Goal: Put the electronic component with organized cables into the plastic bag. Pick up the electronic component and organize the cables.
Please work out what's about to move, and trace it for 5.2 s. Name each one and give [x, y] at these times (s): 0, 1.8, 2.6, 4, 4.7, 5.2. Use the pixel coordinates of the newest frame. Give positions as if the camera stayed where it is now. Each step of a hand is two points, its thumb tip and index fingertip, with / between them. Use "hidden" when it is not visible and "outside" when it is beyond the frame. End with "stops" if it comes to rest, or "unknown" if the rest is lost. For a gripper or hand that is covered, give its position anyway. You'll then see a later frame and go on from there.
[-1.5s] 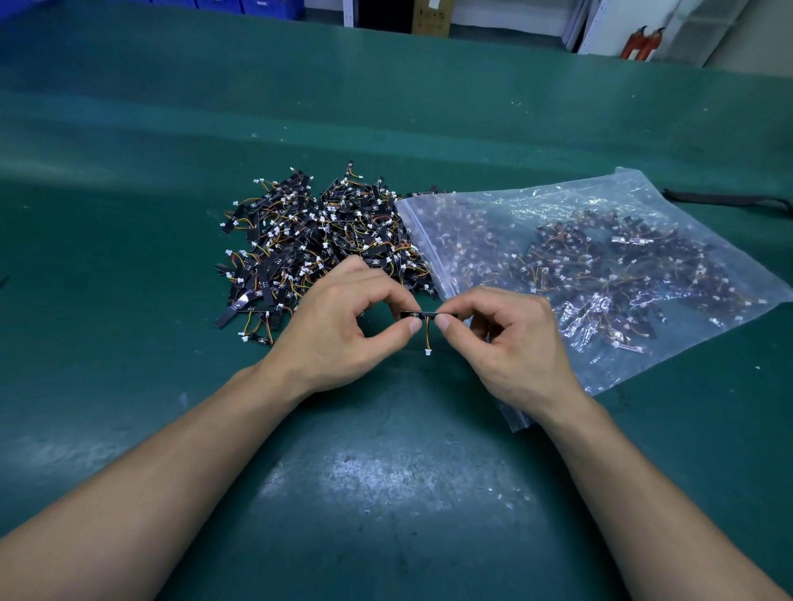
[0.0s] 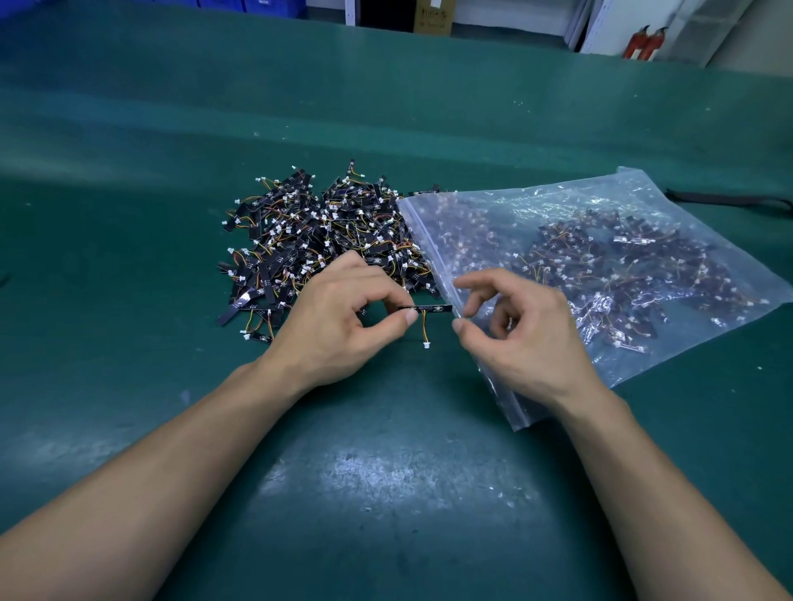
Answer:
clear plastic zip bag of components: [582, 275] [599, 272] [579, 278] stops
left hand: [410, 309]/[405, 312] [507, 272]/[501, 284] [334, 272]/[329, 270] [387, 287]/[393, 293] [407, 309]/[407, 310] [414, 318]/[411, 312]
right hand: [456, 320]/[452, 286] [516, 282]/[515, 262] [459, 317]/[462, 315] [445, 297]/[442, 324] [437, 320]/[437, 328] [435, 320]/[431, 327]

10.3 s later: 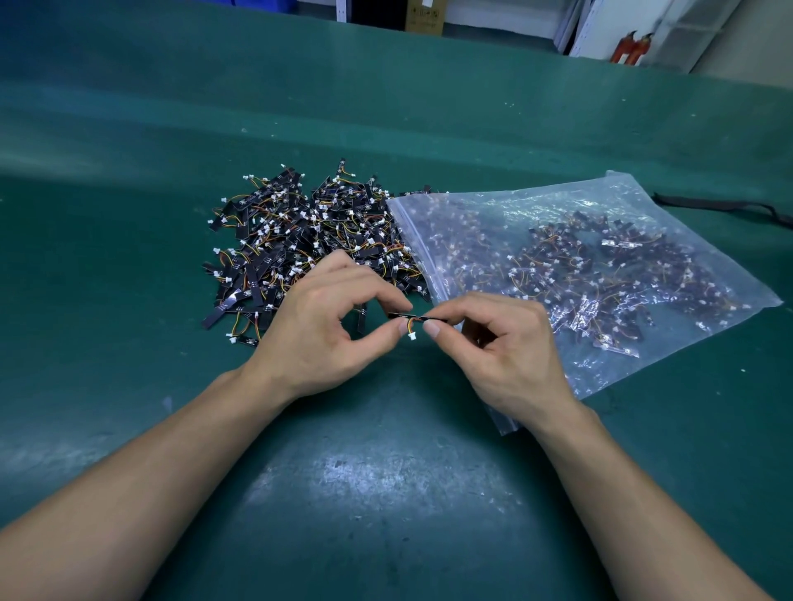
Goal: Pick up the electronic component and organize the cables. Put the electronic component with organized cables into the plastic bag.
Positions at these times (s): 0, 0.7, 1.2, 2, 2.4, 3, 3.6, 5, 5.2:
clear plastic zip bag of components: [574, 283] [574, 283] [574, 283] [574, 283] [589, 283] [602, 280] [588, 284] [564, 283] [564, 283]
left hand: [403, 318]/[401, 311] [406, 316]/[402, 314] [401, 312]/[398, 318] [397, 308]/[391, 316] [400, 304]/[392, 311] [504, 273]/[496, 287] [481, 295]/[449, 301] [389, 319]/[380, 321] [395, 328]/[384, 326]
right hand: [430, 320]/[430, 322] [432, 318]/[431, 328] [428, 320]/[425, 323] [453, 318]/[451, 297] [484, 308]/[470, 299] [519, 281]/[513, 268] [502, 292]/[487, 277] [420, 330]/[420, 300] [418, 332]/[416, 325]

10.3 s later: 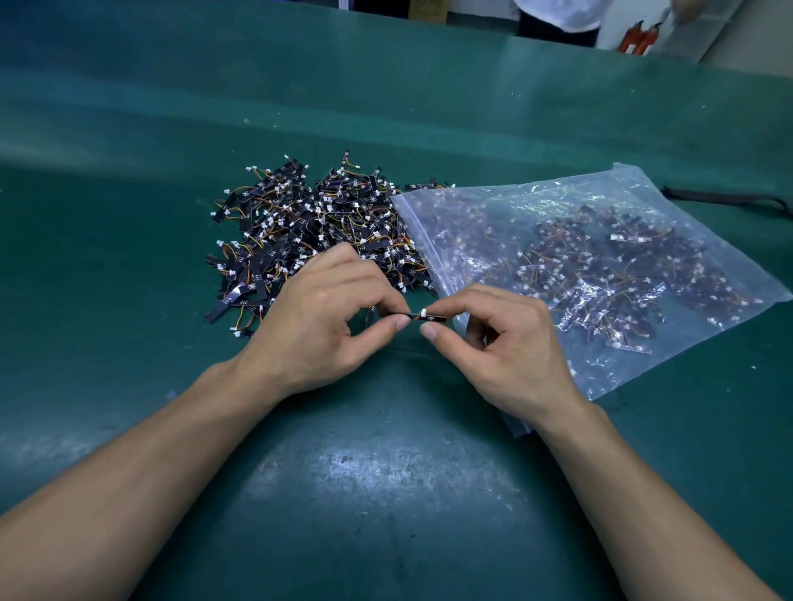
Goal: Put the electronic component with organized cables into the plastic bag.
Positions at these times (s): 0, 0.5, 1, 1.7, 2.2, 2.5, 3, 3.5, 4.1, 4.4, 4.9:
left hand: [404, 312]/[397, 314] [402, 314]/[394, 315] [406, 317]/[400, 318] [409, 319]/[401, 316] [409, 320]/[401, 317] [405, 315]/[393, 318] [407, 314]/[401, 316] [402, 313]/[394, 317] [402, 313]/[394, 319] [405, 315]/[388, 320] [397, 307]/[380, 315]
right hand: [428, 323]/[431, 316] [427, 330]/[431, 311] [430, 318]/[432, 315] [430, 318]/[437, 323] [430, 321]/[434, 326] [426, 328]/[431, 308] [429, 320]/[427, 312] [427, 324]/[428, 315] [431, 322]/[429, 315] [458, 308]/[467, 281] [466, 324]/[471, 304]

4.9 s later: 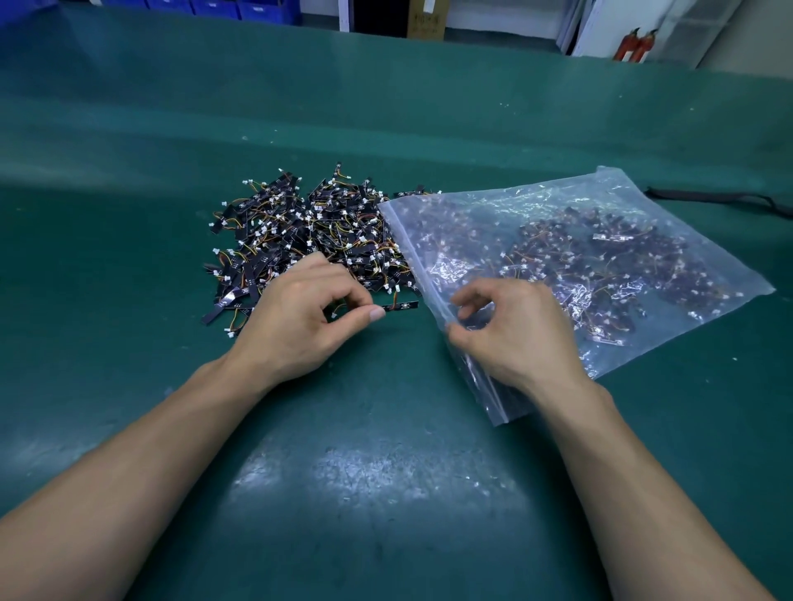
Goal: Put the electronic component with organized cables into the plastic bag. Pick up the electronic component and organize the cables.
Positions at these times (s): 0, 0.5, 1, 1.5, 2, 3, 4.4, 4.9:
small black electronic component with wires: [394, 306] [467, 301] hidden hidden hidden hidden hidden hidden
small black electronic component with wires: hidden hidden hidden hidden [377, 315] [398, 312] stops
left hand: [378, 305]/[364, 314] [465, 286]/[454, 284] [468, 275]/[477, 244] [365, 306]/[347, 302] [374, 317]/[366, 314] [390, 301]/[380, 308] [391, 310]/[384, 317] [394, 314]/[385, 318]
right hand: [447, 322]/[452, 302] [493, 275]/[477, 266] [492, 275]/[474, 261] [444, 319]/[438, 319] [425, 307]/[426, 314] [412, 315]/[411, 324] [409, 316]/[407, 316] [413, 314]/[414, 320]

